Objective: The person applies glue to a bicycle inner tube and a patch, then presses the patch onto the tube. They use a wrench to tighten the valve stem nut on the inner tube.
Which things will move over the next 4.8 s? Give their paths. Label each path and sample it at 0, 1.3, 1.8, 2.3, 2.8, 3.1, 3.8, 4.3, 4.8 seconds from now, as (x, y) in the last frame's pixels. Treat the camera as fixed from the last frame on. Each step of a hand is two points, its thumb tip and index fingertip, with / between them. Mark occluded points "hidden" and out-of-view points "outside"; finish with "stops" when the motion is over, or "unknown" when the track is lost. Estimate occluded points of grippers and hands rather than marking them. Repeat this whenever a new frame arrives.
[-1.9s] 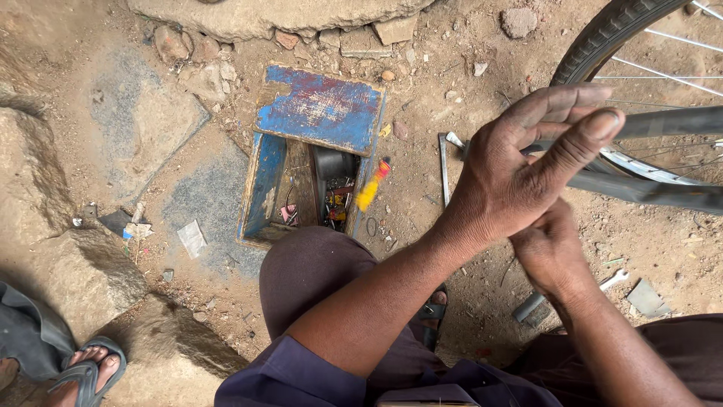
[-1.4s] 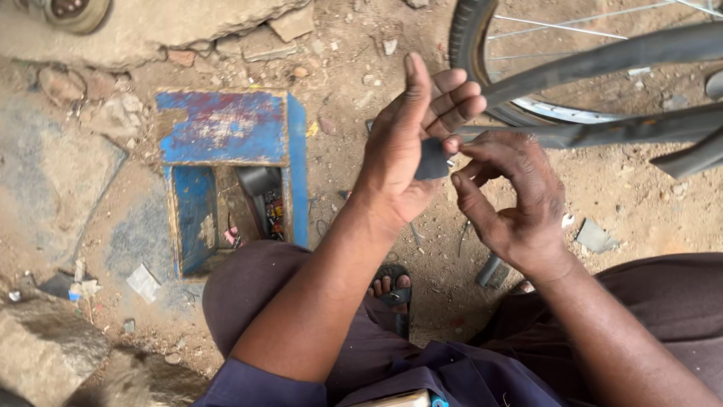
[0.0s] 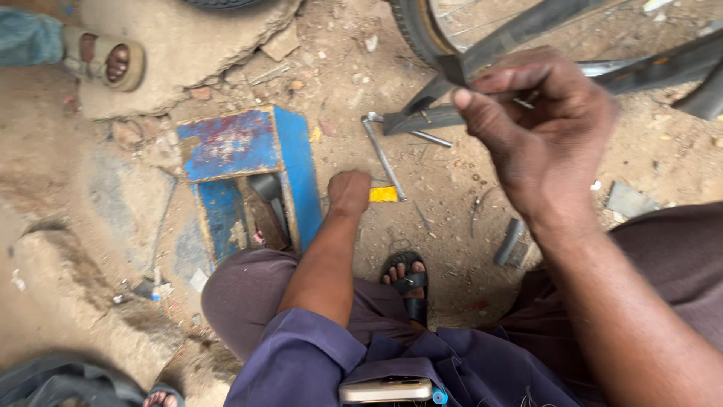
yellow and red glue tube: (382, 194) (248, 226) stops
square rubber patch: (453, 70) (536, 17) (522, 9) outside outside outside (695, 341) (484, 228) (602, 235)
grey bicycle inner tube: (488, 50) (473, 69) (477, 128) (480, 98) (509, 135) (492, 101) (523, 74) (540, 77) (531, 79)
left hand: (357, 185)/(359, 180) (414, 157)/(417, 131) (406, 239)/(427, 199) (458, 174)/(473, 176) (437, 283)/(477, 227) (439, 242)/(485, 151) (464, 220)/(485, 136) (474, 219)/(498, 136) (456, 216)/(490, 131)
right hand: (464, 82)/(485, 85) (539, 40)/(567, 19) (530, 29)/(551, 25) (673, 9)/(694, 17) outside (661, 32)/outside (676, 356)/(687, 314) (522, 257)/(535, 249) (602, 272)/(642, 210)

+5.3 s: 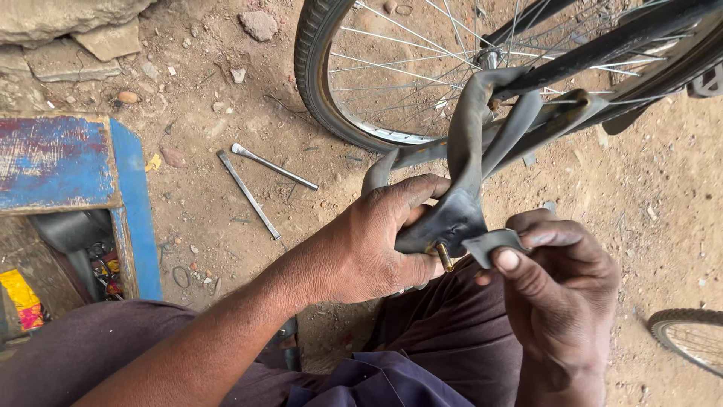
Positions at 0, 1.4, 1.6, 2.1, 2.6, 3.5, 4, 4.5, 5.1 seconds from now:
square rubber patch: (495, 245) (456, 224) (457, 227) (456, 235) (460, 236) (444, 216) (432, 218) (423, 219) (410, 201)
grey bicycle inner tube: (465, 153) (463, 157) (469, 160) (467, 163) (467, 164) (470, 152) (456, 151) (453, 150) (438, 129)
left hand: (438, 269)/(452, 191) (443, 272)/(453, 192) (446, 273)/(458, 204) (445, 278)/(461, 204) (435, 275)/(458, 213) (439, 220)/(453, 213) (438, 229)/(434, 228) (439, 228)/(432, 220) (437, 192)/(431, 199)
right hand: (514, 260)/(523, 247) (474, 240)/(498, 208) (500, 229)/(518, 191) (453, 251)/(483, 184) (442, 241)/(483, 168) (488, 174)/(513, 139) (471, 181)/(487, 161) (464, 188)/(475, 173) (454, 187)/(440, 160)

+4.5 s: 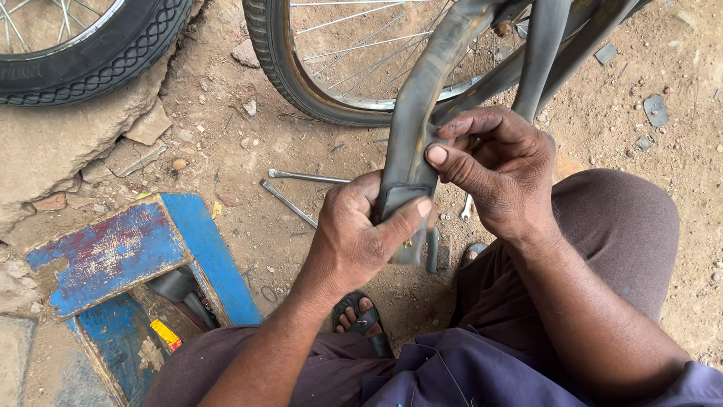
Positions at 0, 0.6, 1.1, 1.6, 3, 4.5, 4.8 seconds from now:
square rubber patch: (404, 202) (391, 186) (369, 143) (347, 152) (380, 161) (379, 153) (377, 153)
grey bicycle inner tube: (412, 119) (393, 100) (365, 81) (356, 88) (383, 88) (383, 81) (380, 79)
left hand: (422, 207)/(421, 197) (404, 172)/(415, 175) (384, 154)/(384, 142) (364, 143)/(368, 146) (394, 166)/(394, 151) (381, 175)/(373, 135) (376, 169)/(376, 144)
right hand: (438, 155)/(447, 134) (432, 155)/(419, 126) (391, 158)/(393, 108) (369, 192)/(374, 121) (384, 170)/(384, 119) (382, 162)/(380, 110) (381, 162)/(380, 116)

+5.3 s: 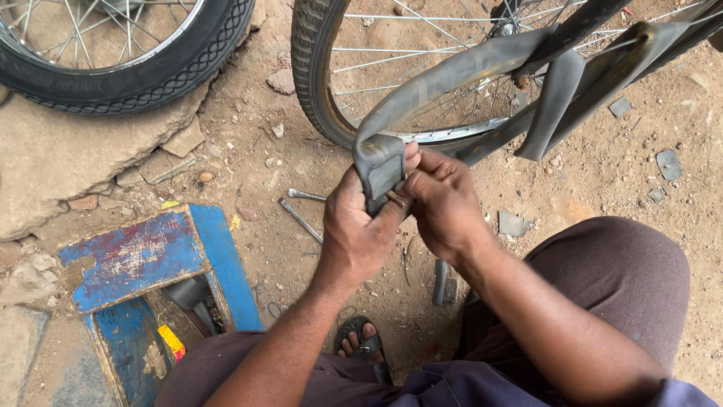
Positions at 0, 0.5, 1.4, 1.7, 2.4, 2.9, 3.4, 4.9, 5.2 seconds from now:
square rubber patch: (386, 175) (401, 163) (395, 168) (393, 167) (395, 177) (371, 171) (387, 175) (395, 169) (391, 167)
grey bicycle inner tube: (398, 105) (407, 103) (400, 104) (400, 102) (404, 106) (382, 103) (402, 104) stops
left hand: (410, 189)/(403, 150) (394, 191)/(396, 149) (394, 191)/(400, 154) (395, 191)/(399, 152) (391, 194)/(392, 154) (392, 186)/(391, 151) (392, 188)/(397, 157) (390, 190)/(388, 155) (389, 190)/(384, 148)
right hand: (407, 171)/(398, 162) (386, 180)/(386, 151) (386, 183)/(386, 154) (395, 179)/(390, 154) (400, 170)/(388, 153) (403, 173)/(393, 148) (402, 167)/(395, 157) (380, 187)/(386, 156) (378, 189)/(385, 153)

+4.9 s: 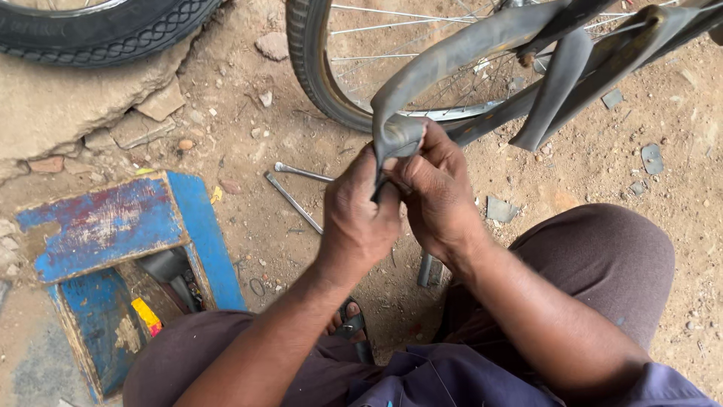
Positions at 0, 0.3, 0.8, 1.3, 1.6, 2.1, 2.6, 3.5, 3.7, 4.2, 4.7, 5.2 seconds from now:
square rubber patch: (399, 150) (396, 149) (393, 157) (386, 155) (386, 159) (389, 159) (403, 158) (401, 158) (393, 161) (395, 156) (384, 158) (387, 159)
right hand: (383, 170)/(390, 136) (381, 172)/(389, 133) (380, 173)/(396, 120) (391, 174)/(391, 115) (394, 177)/(387, 118) (395, 182)/(386, 119) (388, 181)/(392, 120) (400, 164)/(398, 121) (405, 156)/(396, 120) (403, 157)/(399, 123) (409, 141)/(399, 119) (402, 149)/(391, 132)

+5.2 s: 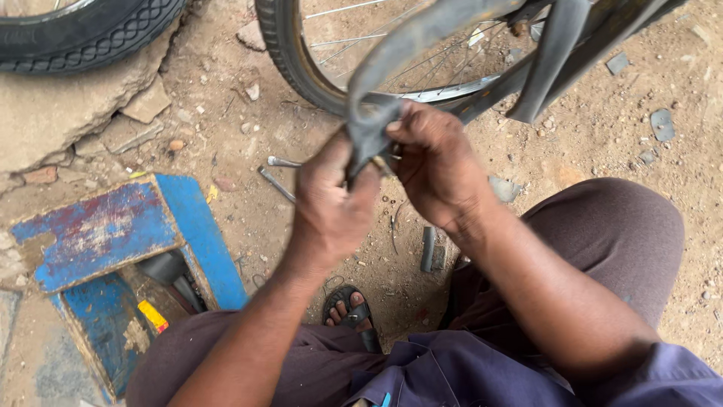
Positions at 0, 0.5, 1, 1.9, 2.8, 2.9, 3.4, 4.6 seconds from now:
square rubber patch: (372, 145) (363, 140) (386, 130) (356, 134) (337, 129) (333, 135) (320, 147) (299, 126)
grey bicycle inner tube: (382, 59) (370, 55) (384, 56) (346, 68) (331, 78) (340, 74) (346, 60) (329, 153)
left hand: (369, 157)/(373, 118) (372, 159)/(375, 116) (376, 161)/(374, 111) (351, 154)/(342, 115) (334, 151)/(336, 122) (329, 153)/(332, 124) (326, 157)/(324, 133) (319, 145)/(269, 108)
right hand: (387, 132)/(374, 115) (371, 142)/(373, 108) (366, 148)/(371, 108) (374, 152)/(370, 135) (357, 181)/(354, 118) (345, 186)/(346, 115) (334, 190)/(343, 128) (358, 128)/(352, 107)

